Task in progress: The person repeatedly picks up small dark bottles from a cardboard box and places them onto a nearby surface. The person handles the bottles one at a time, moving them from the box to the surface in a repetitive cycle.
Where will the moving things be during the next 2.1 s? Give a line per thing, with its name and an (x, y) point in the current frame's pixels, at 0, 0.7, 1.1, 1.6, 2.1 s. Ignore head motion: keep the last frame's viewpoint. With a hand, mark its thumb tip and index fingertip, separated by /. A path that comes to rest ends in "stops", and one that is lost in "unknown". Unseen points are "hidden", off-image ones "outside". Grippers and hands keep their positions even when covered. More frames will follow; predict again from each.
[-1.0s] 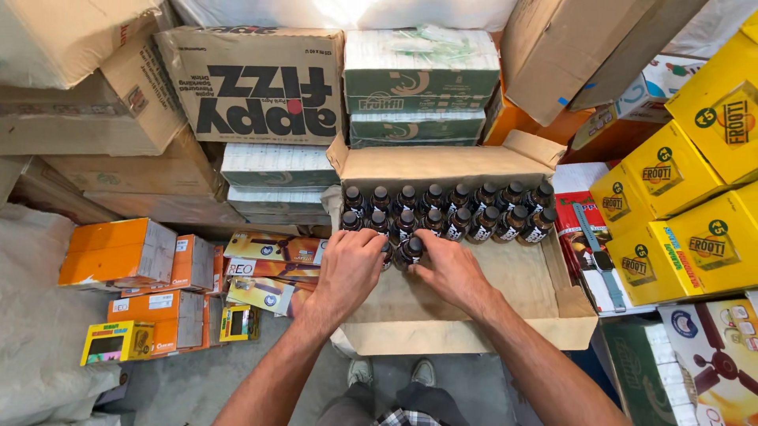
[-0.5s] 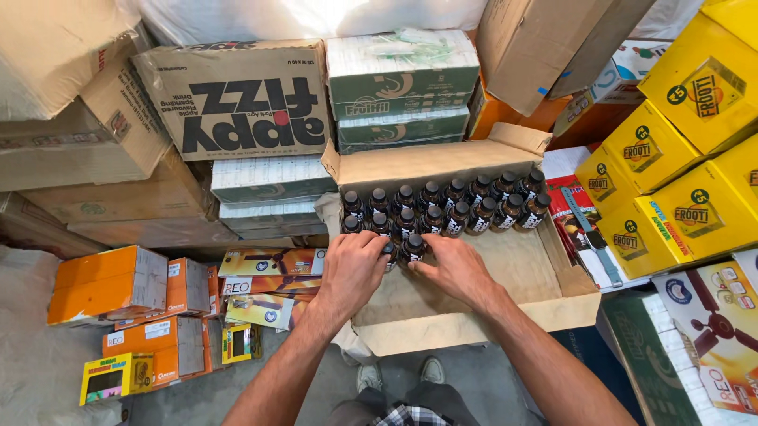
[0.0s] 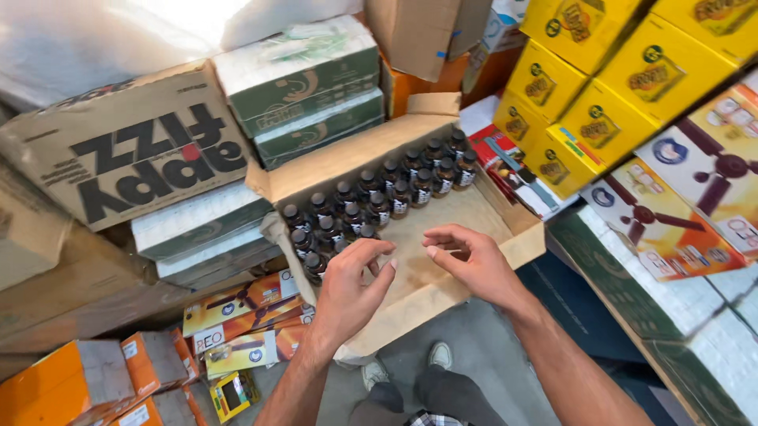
left hand: (392, 264)/(395, 250) (680, 389)/(680, 374) outside outside outside
right hand: (428, 252)/(423, 233) (743, 418)/(717, 400) outside outside outside

